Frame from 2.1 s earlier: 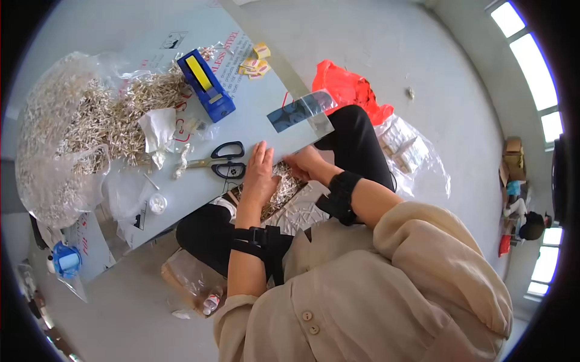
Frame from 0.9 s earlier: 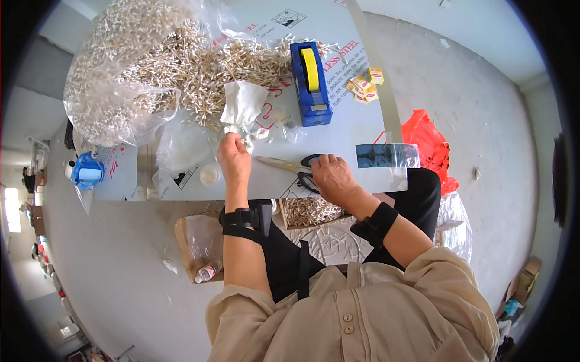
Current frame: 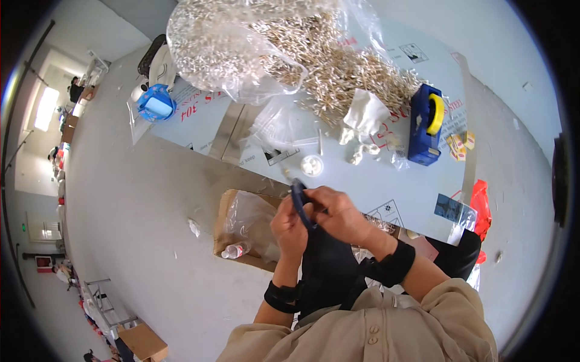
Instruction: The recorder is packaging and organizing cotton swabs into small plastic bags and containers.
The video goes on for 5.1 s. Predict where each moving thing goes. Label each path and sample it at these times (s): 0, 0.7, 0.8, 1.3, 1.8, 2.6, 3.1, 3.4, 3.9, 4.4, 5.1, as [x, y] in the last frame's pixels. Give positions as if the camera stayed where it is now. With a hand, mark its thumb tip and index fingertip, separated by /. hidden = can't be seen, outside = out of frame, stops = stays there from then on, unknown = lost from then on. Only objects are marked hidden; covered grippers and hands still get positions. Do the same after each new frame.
dark-handled scissors: [299, 199] [170, 130] [177, 125] [181, 120] [189, 117] stops
flat white tissue sheet: [366, 112] [366, 112] [366, 112] [366, 112] [366, 112] [356, 115] [369, 112] [352, 85] [337, 103] stops
crumpled white tissue: hidden hidden hidden hidden hidden hidden hidden [357, 125] [366, 145] [364, 149] [404, 176]
small twisted white tissue wads: [362, 152] [362, 152] [362, 152] [362, 152] [362, 152] [362, 152] [362, 152] [362, 152] [366, 156] [362, 161] [391, 193]
small clear plastic bag with label: [397, 155] [397, 155] [397, 155] [397, 155] [387, 164] [382, 186] [381, 187] [380, 188] [379, 189] [394, 193] [394, 193]
left hand: [309, 207]/[302, 194] [172, 130]/[166, 137] [176, 124]/[169, 130] [175, 120]/[168, 124] [332, 157]/[330, 151] [335, 108]/[333, 107] [352, 98]/[350, 98] [341, 83]/[341, 81] [352, 156]/[357, 145] [353, 162]/[352, 149] [387, 199]/[390, 170]
right hand: [315, 214]/[306, 193] [373, 213]/[371, 208] [387, 206]/[387, 201] [390, 177]/[401, 149] [382, 180]/[387, 160] [378, 203]/[380, 184] [383, 202]/[384, 184] [382, 206]/[383, 186] [382, 208]/[384, 189] [389, 201]/[399, 185] [392, 190]/[388, 172]

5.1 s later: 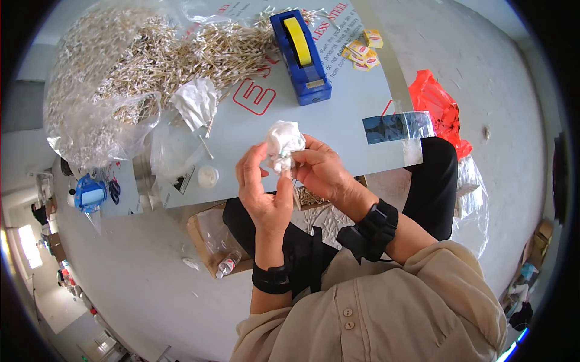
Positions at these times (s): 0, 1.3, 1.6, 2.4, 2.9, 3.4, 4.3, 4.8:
crumpled white tissue: [285, 138] [329, 190] [325, 184] [286, 206] [275, 221] [263, 224] [193, 231] [227, 243]
small twisted white tissue wads: [284, 164] [341, 205] [337, 196] [351, 208] [316, 235] [351, 224] [403, 202] [363, 220]
left hand: [286, 170]/[264, 143] [331, 208]/[317, 184] [326, 202]/[309, 180] [261, 202]/[256, 191] [253, 209]/[245, 194] [226, 201]/[217, 191] [171, 232]/[171, 225] [232, 257]/[229, 253]
right hand: [293, 153]/[281, 136] [332, 176]/[321, 166] [334, 180]/[323, 169] [344, 197]/[336, 186] [292, 237]/[293, 232] [331, 218]/[340, 216] [406, 172]/[413, 173] [359, 194]/[366, 193]

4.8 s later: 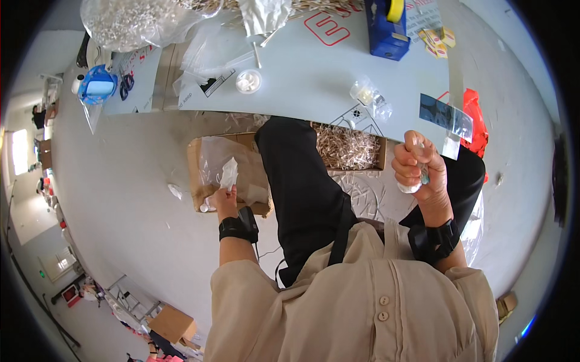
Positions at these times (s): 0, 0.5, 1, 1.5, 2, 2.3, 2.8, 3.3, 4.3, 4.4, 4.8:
small twisted white tissue wads: [415, 177] [389, 152] [388, 146] [393, 144] [364, 116] [381, 136] [326, 98] [335, 83] [391, 140] [392, 147] [391, 148]
small clear plastic bag with label: [371, 98] [371, 98] [371, 98] [371, 98] [371, 98] [371, 98] [371, 98] [358, 95] [389, 121] [395, 129] [405, 136]
left hand: [228, 191]/[225, 186] [241, 127]/[242, 127] [375, 133]/[373, 124] [386, 148]/[397, 130] [361, 115]/[354, 99] [380, 143]/[380, 121] [321, 95]/[320, 85] [324, 79]/[325, 73] [388, 134]/[389, 121] [390, 145]/[394, 131] [387, 139]/[390, 141]
right hand: [417, 150]/[420, 155] [404, 124]/[387, 124] [408, 131]/[394, 131] [423, 133]/[392, 132] [431, 133]/[385, 118] [429, 152]/[384, 123] [400, 109]/[396, 97] [368, 99]/[370, 98] [397, 137]/[393, 134] [401, 144]/[398, 141] [403, 161]/[402, 159]

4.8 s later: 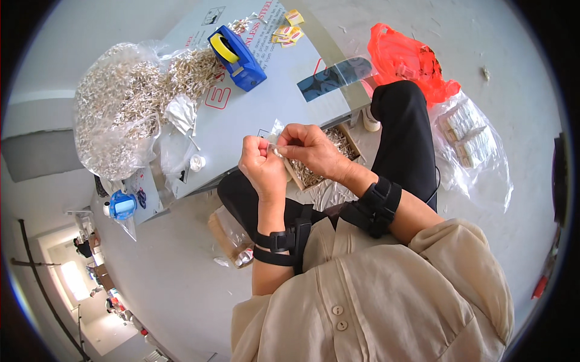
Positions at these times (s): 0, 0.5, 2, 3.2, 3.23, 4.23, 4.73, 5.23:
small clear plastic bag with label: [275, 135] [268, 137] [292, 141] [290, 143] [285, 152] [206, 209] hidden hidden
left hand: [269, 146]/[265, 148] [257, 145]/[250, 157] [279, 151]/[272, 138] [263, 168]/[257, 152] [267, 168]/[260, 153] [206, 225]/[209, 224] [249, 175]/[248, 151] [304, 141]/[291, 121]
right hand: [280, 154]/[282, 152] [278, 160]/[279, 160] [288, 144]/[286, 143] [287, 159]/[286, 156] [285, 164]/[283, 161] [235, 184]/[240, 186] [248, 160]/[233, 170] [334, 155]/[340, 163]

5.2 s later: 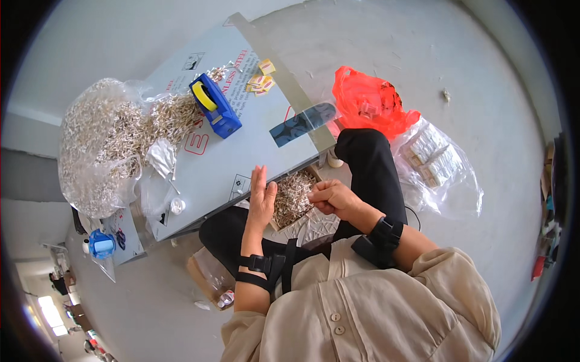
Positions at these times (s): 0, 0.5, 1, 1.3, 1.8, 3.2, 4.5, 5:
left hand: [278, 182]/[265, 165] [292, 158]/[272, 136] [283, 138]/[260, 122] [282, 146]/[259, 130] [306, 133]/[293, 112] [281, 105]/[277, 108] [263, 157]/[259, 156] [262, 159]/[259, 157]
right hand: [306, 192]/[312, 199] [310, 186]/[313, 192] [327, 172]/[325, 177] [335, 166]/[338, 173] [334, 167]/[339, 175] [328, 137]/[328, 141] [296, 139]/[302, 105] [297, 144]/[302, 106]

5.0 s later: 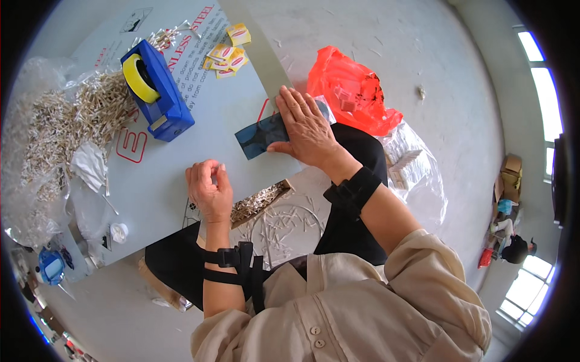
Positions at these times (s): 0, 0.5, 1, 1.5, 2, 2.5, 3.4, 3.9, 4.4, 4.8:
flat white tissue sheet: [90, 166] [90, 166] [90, 166] [90, 166] [91, 160] [78, 183] [285, 93] [283, 93] [281, 89] [279, 88]
left hand: [220, 166]/[216, 165] [226, 164]/[220, 163] [225, 163]/[220, 163] [223, 162]/[219, 162] [89, 169]/[87, 177] [78, 196]/[78, 199] [201, 166]/[200, 161] stops
right hand: [268, 148]/[281, 96] [278, 136]/[285, 91] [279, 130]/[286, 87] [279, 128]/[283, 86] [300, 100]/[301, 84] [283, 113]/[281, 101] [289, 106]/[288, 100] [288, 101]/[286, 97] [284, 91]/[286, 90] [284, 91]/[285, 89]

